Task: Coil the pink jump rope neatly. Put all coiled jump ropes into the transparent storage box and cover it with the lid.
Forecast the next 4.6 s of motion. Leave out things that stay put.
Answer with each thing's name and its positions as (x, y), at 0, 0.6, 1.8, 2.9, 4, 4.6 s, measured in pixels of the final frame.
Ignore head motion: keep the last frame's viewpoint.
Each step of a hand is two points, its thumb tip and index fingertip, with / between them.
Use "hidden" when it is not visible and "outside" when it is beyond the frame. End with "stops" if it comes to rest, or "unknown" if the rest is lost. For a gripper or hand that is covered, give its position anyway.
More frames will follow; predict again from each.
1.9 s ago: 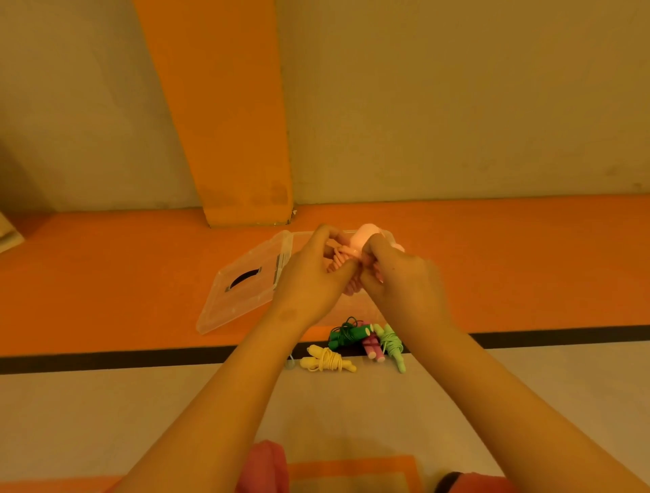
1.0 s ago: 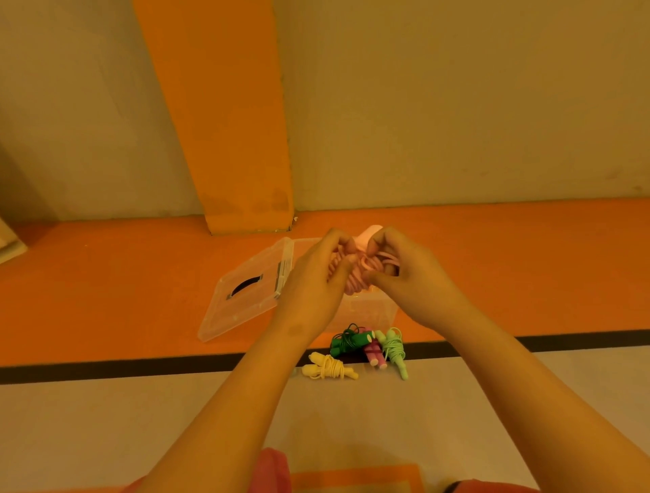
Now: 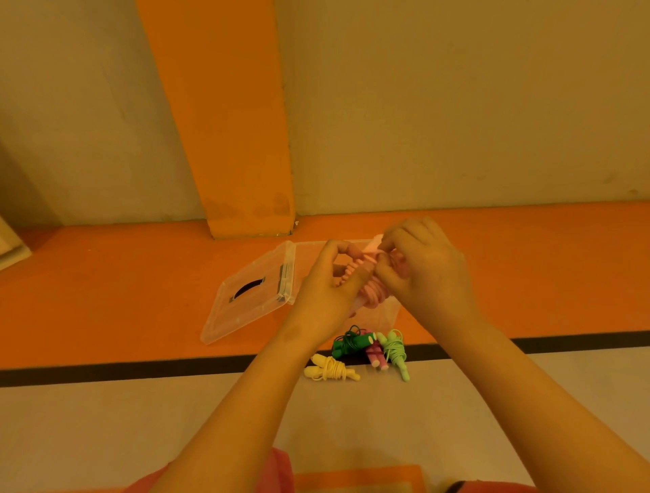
light pink jump rope: (366, 274) (329, 259) (349, 266) (342, 351) (348, 367) (342, 377)
left hand: (369, 259)/(365, 257) (318, 252)/(308, 241) (334, 254)/(327, 242) (347, 365)/(345, 355) (318, 366)/(315, 367) (331, 365)/(330, 380)
right hand: (384, 252)/(388, 253) (370, 236)/(364, 240) (343, 252)/(341, 252) (344, 343)/(341, 348) (351, 366)/(353, 365) (348, 375)/(344, 379)

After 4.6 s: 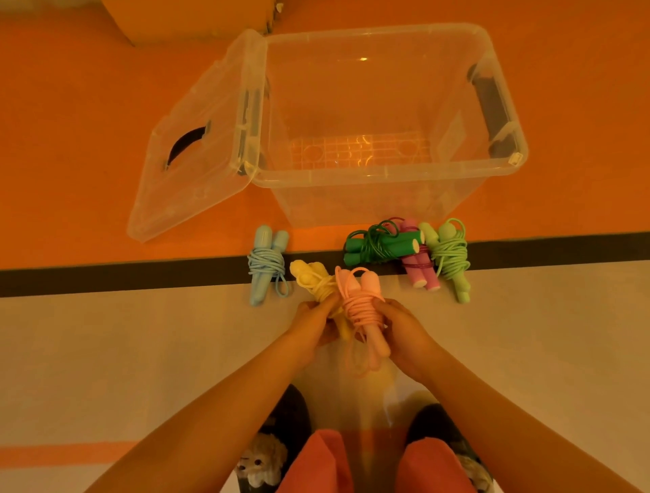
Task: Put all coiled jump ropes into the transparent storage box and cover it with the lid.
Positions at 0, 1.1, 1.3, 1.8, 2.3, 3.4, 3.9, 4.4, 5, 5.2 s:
light pink jump rope: (363, 307) (398, 39) (390, 83) (363, 150) (353, 154) (343, 147) stops
yellow jump rope: (322, 288) (327, 51) (328, 77) (321, 136) (314, 162) (311, 150) stops
light blue jump rope: (267, 262) (267, 262) (267, 262) (267, 262) (267, 262) (267, 262) (267, 260) (300, 264) (398, 112) (388, 77)
light green jump rope: (450, 255) (450, 255) (450, 255) (450, 255) (450, 255) (450, 255) (448, 253) (445, 261) (489, 130) (486, 71)
left hand: (344, 288)/(340, 300) (336, 82)/(338, 86) (325, 106)/(330, 98) (319, 159)/(316, 146) (310, 167)/(302, 169) (326, 131)/(318, 108) (277, 272)/(261, 271) (293, 279)/(290, 272) (380, 146)/(389, 130) (383, 109)/(381, 95)
right hand: (372, 302)/(364, 303) outside/(422, 19) (398, 66)/(407, 74) (363, 139)/(372, 141) (362, 142)/(366, 143) (372, 101)/(368, 79) (455, 268)/(466, 257) (441, 286)/(445, 280) (539, 162)/(468, 149) (483, 101)/(465, 106)

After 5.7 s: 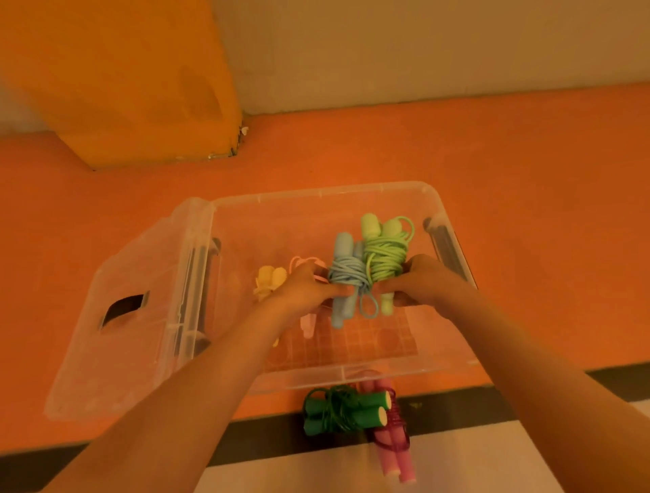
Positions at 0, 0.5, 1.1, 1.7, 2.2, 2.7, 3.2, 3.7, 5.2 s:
light blue jump rope: (347, 273) (347, 289) (351, 287) (343, 289) stops
light green jump rope: (384, 255) (377, 274) (383, 280) (384, 290) stops
dark green jump rope: (345, 410) (345, 410) (345, 410) (345, 410) (362, 412) (350, 400) (324, 435) (275, 332) (294, 350)
magenta jump rope: (391, 432) (391, 432) (391, 432) (391, 432) (391, 432) (389, 428) (414, 433) (446, 344) (377, 344)
left hand: (353, 290)/(343, 283) (343, 304)/(335, 292) (350, 297)/(337, 281) (344, 320)/(344, 301) (364, 443)/(357, 413) (347, 441)/(335, 372) (322, 489)/(334, 422) (276, 408)/(258, 295) (293, 349)/(305, 311)
right hand: (373, 289)/(382, 286) (374, 298)/(375, 302) (385, 308)/(383, 303) (352, 291)/(344, 285) (393, 446)/(399, 442) (378, 445)/(395, 422) (441, 482)/(420, 424) (501, 404)/(458, 304) (398, 332)/(370, 322)

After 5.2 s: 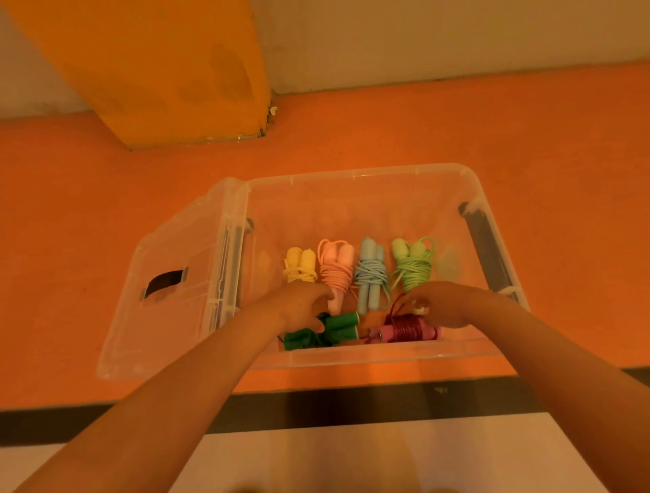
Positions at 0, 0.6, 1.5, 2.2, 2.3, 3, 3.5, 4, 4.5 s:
dark green jump rope: (323, 331) (315, 317) stops
clear lid with black handle: (166, 283) (162, 290) (199, 259) (325, 254) (332, 253) (360, 244) stops
left hand: (322, 330)/(334, 294) (244, 325)/(207, 276) (296, 332)/(264, 275) (186, 299)/(145, 282) (202, 300)/(190, 283) (240, 277)/(219, 258) (243, 274)/(227, 282) (240, 276)/(229, 272) (246, 272)/(237, 228)
right hand: (428, 319)/(399, 308) (270, 352)/(256, 335) (266, 289)/(257, 281) (489, 252)/(475, 252) (489, 262)/(485, 261) (496, 272)/(509, 261) (501, 267)/(515, 280) (503, 268)/(509, 252) (490, 256)/(520, 219)

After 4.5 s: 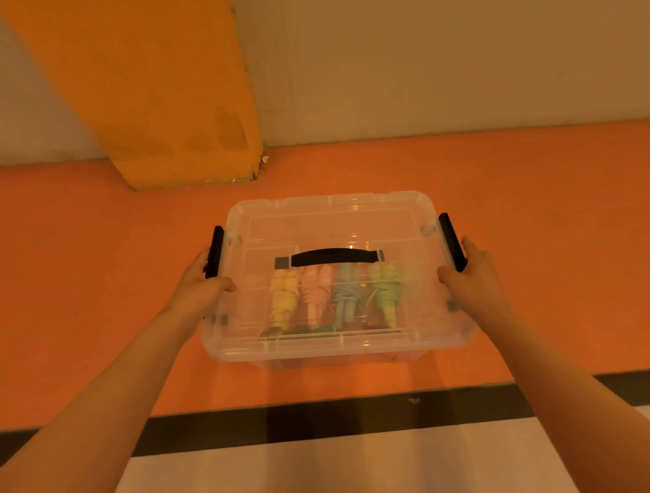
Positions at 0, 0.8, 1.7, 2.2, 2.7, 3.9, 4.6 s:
clear lid with black handle: (334, 266) (334, 263) (335, 263) (335, 261) (330, 248) (322, 232) (322, 230)
transparent storage box: (336, 285) (336, 285) (336, 285) (336, 285) (333, 265) (326, 250) (325, 249)
left hand: (233, 281)/(227, 244) (238, 263)/(223, 234) (233, 250)/(230, 218) (301, 266)/(291, 228) (319, 285)/(308, 245) (312, 261)/(302, 232) (318, 281)/(309, 247)
right hand: (439, 266)/(462, 236) (435, 251)/(448, 232) (435, 243)/(444, 221) (386, 256)/(400, 226) (347, 277)/(354, 243) (344, 263)/(356, 243) (338, 270)/(355, 245)

